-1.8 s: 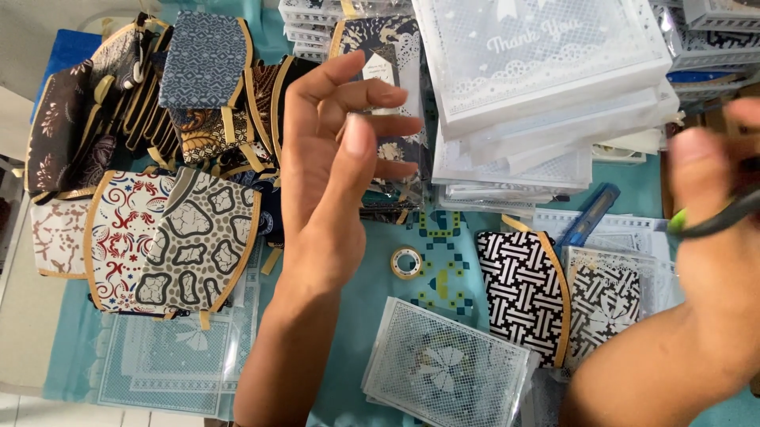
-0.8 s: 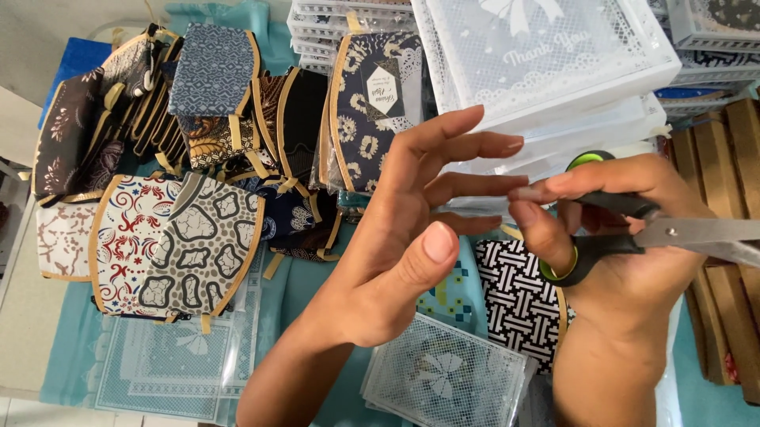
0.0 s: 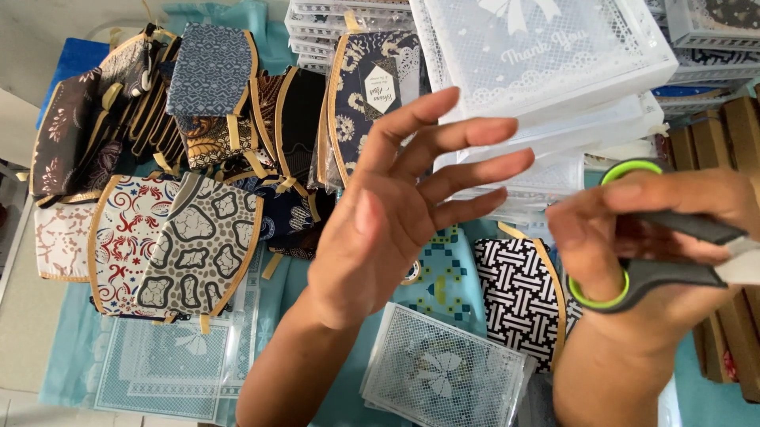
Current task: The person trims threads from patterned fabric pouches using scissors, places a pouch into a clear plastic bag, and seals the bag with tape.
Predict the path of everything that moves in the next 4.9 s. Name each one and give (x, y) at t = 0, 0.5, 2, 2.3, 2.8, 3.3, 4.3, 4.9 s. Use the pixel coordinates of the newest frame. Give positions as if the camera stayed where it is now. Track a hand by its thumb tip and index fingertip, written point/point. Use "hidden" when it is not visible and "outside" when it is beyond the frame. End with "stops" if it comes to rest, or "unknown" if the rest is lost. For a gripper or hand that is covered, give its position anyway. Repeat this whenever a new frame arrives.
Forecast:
black and green scissors: (718, 251) (657, 223) (657, 201) (626, 202) (620, 206) (622, 203) (596, 202) (544, 270)
strip of clear tape: (520, 217) (506, 219) hidden hidden (485, 228) (496, 209) (488, 214) (467, 247)
left hand: (374, 200)/(453, 103) (378, 236)/(455, 100) (346, 356)/(453, 105) (327, 380)/(431, 96) (291, 417)/(361, 89) (264, 393)/(301, 80) (211, 415)/(296, 65) (316, 410)/(377, 113)
right hand: (556, 201)/(622, 194) (526, 203)/(566, 192) (531, 202)/(572, 166) (506, 231)/(541, 212) (501, 245)/(542, 221) (502, 228)/(548, 219) (496, 231)/(516, 203) (532, 331)/(506, 262)

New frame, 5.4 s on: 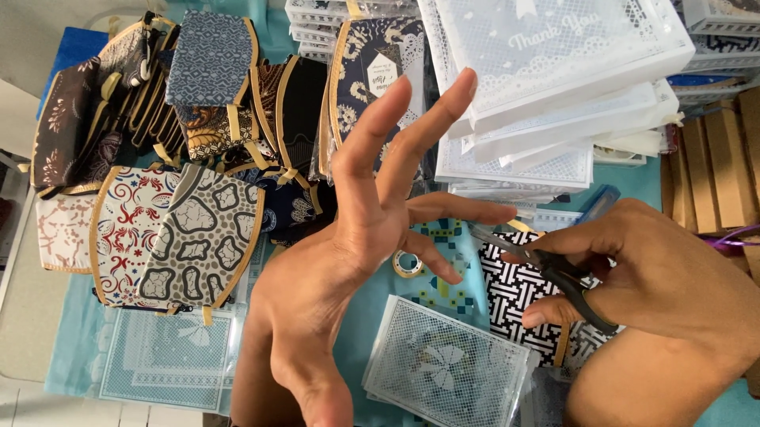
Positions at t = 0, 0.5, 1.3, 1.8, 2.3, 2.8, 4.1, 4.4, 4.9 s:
black and green scissors: (544, 263) (547, 259) (579, 232) (618, 220) (615, 239) (614, 217) (532, 274) stops
strip of clear tape: hidden hidden hidden (495, 213) (512, 196) hidden hidden hidden hidden
left hand: (335, 404)/(402, 98) (347, 391)/(402, 106) (314, 377)/(360, 74) (379, 356)/(421, 80) (431, 315)/(440, 83) (451, 343)/(471, 103) (374, 386)/(466, 130) stops
right hand: (526, 324)/(496, 262) (521, 309)/(511, 279) (542, 288)/(532, 214) (504, 212)/(534, 195) (507, 191)/(549, 180) (513, 178)/(572, 156) (522, 318)/(512, 268) stops

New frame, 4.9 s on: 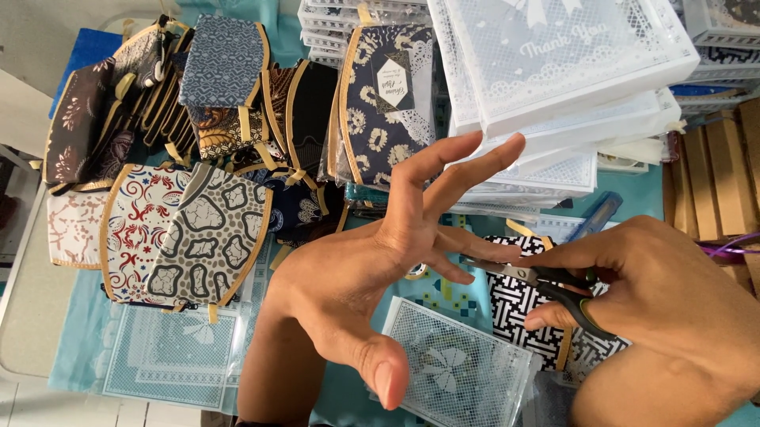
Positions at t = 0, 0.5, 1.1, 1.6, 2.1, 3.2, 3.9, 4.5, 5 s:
black and green scissors: (537, 276) (536, 277) (541, 276) (577, 273) (637, 241) (713, 234) (695, 251) (659, 252) (731, 245)
strip of clear tape: hidden hidden hidden hidden hidden hidden (536, 231) (519, 230) hidden
left hand: (393, 375)/(476, 132) (397, 376)/(474, 135) (390, 369)/(464, 127) (303, 359)/(433, 103) (385, 301)/(464, 104) (377, 337)/(441, 103) (413, 341)/(476, 116) (437, 354)/(493, 133) (515, 262)/(491, 133)
right hand: (527, 324)/(515, 270) (525, 324)/(517, 272) (531, 315)/(524, 272) (558, 324)/(551, 249) (530, 248)/(570, 215) (573, 252)/(620, 216) (557, 257)/(618, 219) (533, 249)/(599, 215) (593, 238)/(655, 202)

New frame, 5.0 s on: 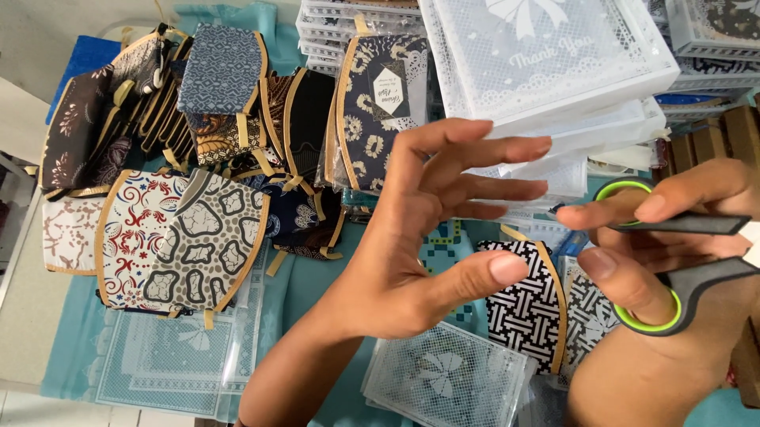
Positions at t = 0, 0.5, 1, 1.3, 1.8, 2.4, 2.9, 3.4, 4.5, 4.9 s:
black and green scissors: (718, 249) (707, 247) (703, 286) (708, 290) (681, 287) (707, 253) (671, 289) (697, 258) (711, 262) (681, 234)
left hand: (513, 265)/(489, 142) (426, 226)/(455, 113) (452, 263)/(510, 115) (488, 302)/(552, 158) (522, 322)/(579, 213) (457, 233)/(568, 199) (435, 191)/(549, 144) (425, 190)/(561, 146) (532, 357)/(594, 178) (515, 360)/(594, 186)
right hand: (587, 242)/(645, 208) (567, 248)/(617, 211) (552, 284)/(614, 242) (550, 255)/(620, 242) (563, 219)/(592, 228) (577, 210)/(647, 178) (529, 236)/(586, 238) (558, 218)/(619, 215) (571, 229)/(638, 233) (558, 221)/(603, 221)

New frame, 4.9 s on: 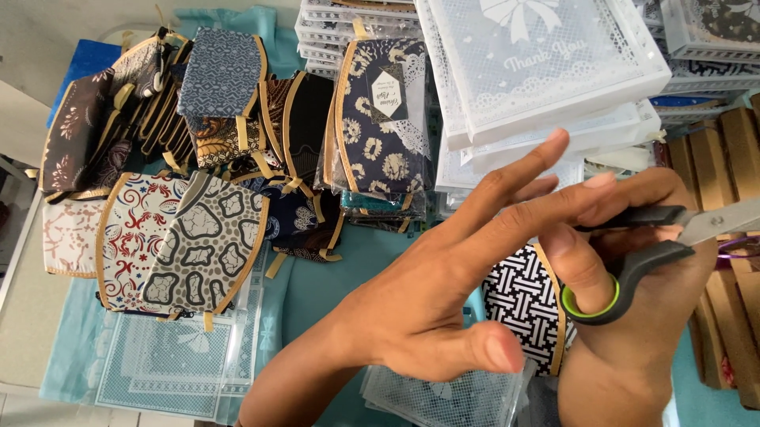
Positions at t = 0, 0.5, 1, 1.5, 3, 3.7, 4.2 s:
black and green scissors: (677, 234) (675, 237) (659, 271) (570, 283) (564, 293) (564, 278) (548, 254)
left hand: (511, 355)/(590, 185) (482, 367)/(606, 203) (367, 233)/(533, 167) (442, 261)/(541, 243) (433, 273)/(519, 334) (398, 244)/(522, 201) (416, 236)/(526, 188)
right hand: (556, 221)/(600, 221) (536, 216)/(603, 219) (582, 278)/(604, 198) (554, 326)/(555, 247) (542, 310)/(541, 281) (542, 309)/(543, 254) (537, 278)/(547, 232)

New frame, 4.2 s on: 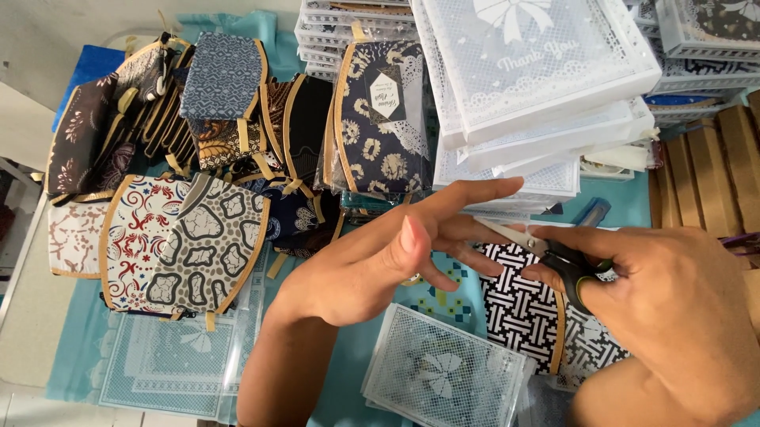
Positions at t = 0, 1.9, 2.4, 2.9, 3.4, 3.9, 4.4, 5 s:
black and green scissors: (546, 251) hidden hidden (562, 310) (480, 273) (477, 267) (474, 260) (474, 260)
clear plastic bag with white lace and bow print: (444, 372) (444, 372) (444, 372) (444, 372) (444, 372) (444, 372) (444, 372) (399, 282)
left hand: (407, 226)/(521, 183) (327, 164)/(424, 85) (411, 256)/(423, 225) (396, 247)/(397, 222) (331, 238)/(385, 215) (353, 273)/(415, 239) (335, 266)/(386, 221) (351, 256)/(369, 210)

